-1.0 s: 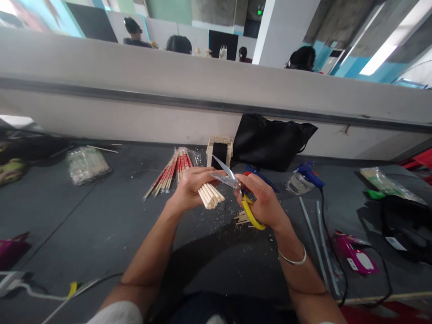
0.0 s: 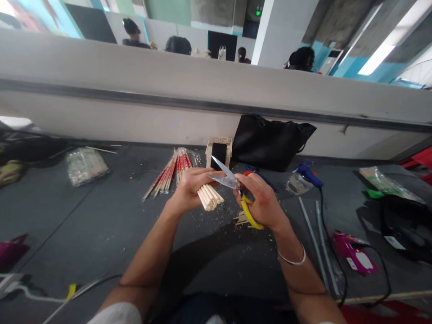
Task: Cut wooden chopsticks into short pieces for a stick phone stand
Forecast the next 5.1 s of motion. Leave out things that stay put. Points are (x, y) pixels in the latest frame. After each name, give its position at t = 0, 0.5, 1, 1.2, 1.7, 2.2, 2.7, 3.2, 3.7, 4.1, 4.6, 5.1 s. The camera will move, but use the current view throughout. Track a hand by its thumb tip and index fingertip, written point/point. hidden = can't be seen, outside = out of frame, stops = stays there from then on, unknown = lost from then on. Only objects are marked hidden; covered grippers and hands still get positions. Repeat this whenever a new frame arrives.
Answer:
scissors with yellow and red handles: (241, 189) (241, 189) (241, 190) (241, 190) (241, 190) (242, 192) (241, 194) (253, 182) (264, 179) (247, 178) (232, 189) (231, 188)
bundle of bare wooden chopsticks: (208, 195) (208, 196) (208, 196) (206, 196) (205, 195) (203, 195) (197, 192) (202, 175) (214, 177) (214, 181) stops
left hand: (224, 183)/(228, 180) (225, 184)/(231, 180) (223, 183)/(229, 180) (224, 183)/(225, 181) (223, 184)/(225, 182) (222, 185)/(226, 183) (221, 187)/(224, 187) (224, 174)/(223, 178) (230, 181)/(221, 181) (229, 182)/(218, 187) (230, 185)/(221, 189) (226, 179)/(219, 187)
right hand: (238, 190)/(231, 179) (238, 192)/(230, 179) (240, 193)/(230, 178) (240, 190)/(229, 178) (240, 191)/(231, 180) (239, 193)/(229, 182) (239, 196)/(227, 185) (247, 182)/(242, 172) (254, 178)/(252, 168) (239, 177)/(237, 169) (230, 193)/(225, 185) (231, 192)/(227, 184)

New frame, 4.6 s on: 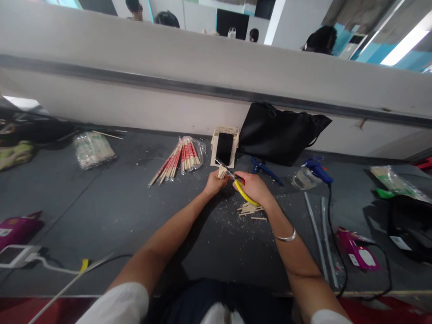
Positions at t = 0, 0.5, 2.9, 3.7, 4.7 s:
scissors with yellow and red handles: (236, 181) (236, 179) (224, 162) (238, 169) (236, 170)
left hand: (235, 176)/(225, 179) (231, 170)/(223, 178) (226, 171)/(223, 177) stops
right hand: (235, 184)/(230, 177) (236, 183)/(232, 176) (219, 165)/(218, 153) (242, 174)/(234, 165) (239, 174)/(231, 167)

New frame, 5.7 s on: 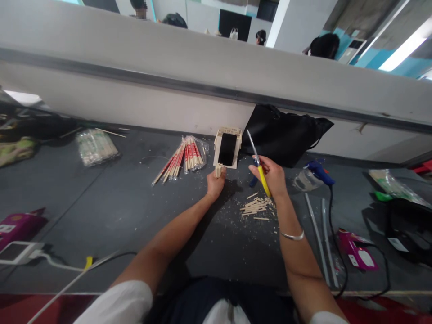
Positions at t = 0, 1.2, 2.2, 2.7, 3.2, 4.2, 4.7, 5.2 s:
scissors with yellow and red handles: (259, 167) (266, 166) (267, 169) (262, 171) (268, 169) (272, 168) (268, 168) (264, 171)
bundle of bare wooden chopsticks: (219, 172) (215, 170) (220, 162) (216, 162) (209, 163) (210, 165) (211, 165) (239, 171)
left hand: (226, 166)/(222, 179) (222, 163)/(217, 177) (236, 144)/(222, 167) (224, 141)/(217, 165) (217, 157)/(215, 170) (216, 160)/(213, 173) (221, 159)/(215, 173) (253, 171)/(241, 185)

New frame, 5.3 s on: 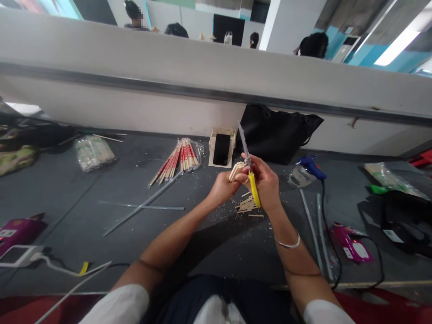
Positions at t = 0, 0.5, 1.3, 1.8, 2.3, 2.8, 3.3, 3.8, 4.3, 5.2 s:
scissors with yellow and red handles: (250, 168) (257, 169) (266, 168) (264, 169) (264, 169) (261, 171) stops
bundle of bare wooden chopsticks: (236, 173) (235, 175) (227, 168) (226, 167) (225, 167) (219, 161) (223, 163) (227, 166) stops
left hand: (248, 175)/(236, 187) (241, 175)/(230, 185) (240, 167)/(224, 181) (239, 167)/(224, 180) (235, 165)/(221, 178) (238, 165)/(226, 176) (244, 170)/(228, 180) (248, 174)/(233, 182) (238, 169)/(227, 181) (240, 173)/(228, 183)
right hand: (235, 173)/(240, 156) (239, 174)/(247, 154) (251, 170)/(256, 155) (251, 170)/(253, 157) (250, 170)/(253, 158) (248, 171)/(251, 159) stops

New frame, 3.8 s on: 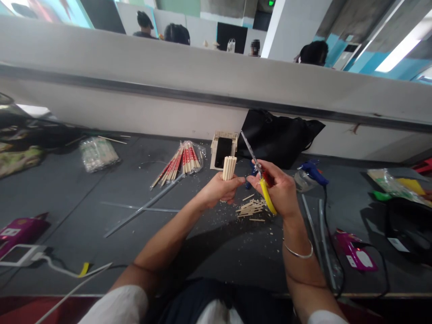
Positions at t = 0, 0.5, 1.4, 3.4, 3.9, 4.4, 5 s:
scissors with yellow and red handles: (261, 176) (260, 176) (261, 174) (216, 230) (221, 217) stops
bundle of bare wooden chopsticks: (229, 169) (229, 171) (229, 171) (232, 193) (206, 190) (193, 196) (192, 196)
left hand: (250, 178)/(234, 186) (239, 173)/(228, 185) (241, 177)/(229, 186) (264, 202)/(236, 212) (224, 194)/(208, 204) (211, 196)/(197, 208) (209, 197)/(197, 209)
right hand: (250, 176)/(249, 163) (248, 176)/(249, 165) (249, 176)/(250, 164) (213, 220)/(210, 212) (389, 249)/(384, 241) (359, 234)/(361, 242) (362, 233)/(356, 240)

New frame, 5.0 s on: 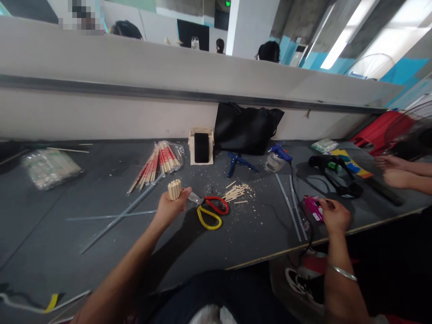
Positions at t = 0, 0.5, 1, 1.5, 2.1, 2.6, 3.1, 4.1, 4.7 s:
bundle of bare wooden chopsticks: (175, 191) (177, 191) (149, 233) (86, 235) (100, 233) (102, 235) (80, 243) (60, 260) (92, 246)
blue glue gun with orange trigger: (281, 153) (281, 153) (281, 153) (281, 153) (281, 153) (266, 142) (251, 132) (80, 178) (83, 177)
clear plastic cup: (274, 163) (274, 163) (274, 163) (274, 163) (274, 163) (274, 163) (247, 149) (107, 197) (102, 193)
black power plug with cord: (327, 205) (281, 198) (187, 183) (122, 207) (137, 212) (137, 216) (120, 223) (105, 230) (131, 221)
left hand: (192, 189)/(181, 203) (195, 190)/(182, 204) (181, 214)/(182, 217) (120, 208)/(125, 227) (138, 212)/(150, 215) (137, 217)/(149, 219) (119, 222)/(132, 225) (104, 227)/(119, 229) (130, 221)/(126, 247)
right hand: (321, 195)/(319, 201) (404, 178)/(386, 176) (194, 177)/(199, 175) (125, 219)/(117, 217) (272, 153)/(303, 137) unknown

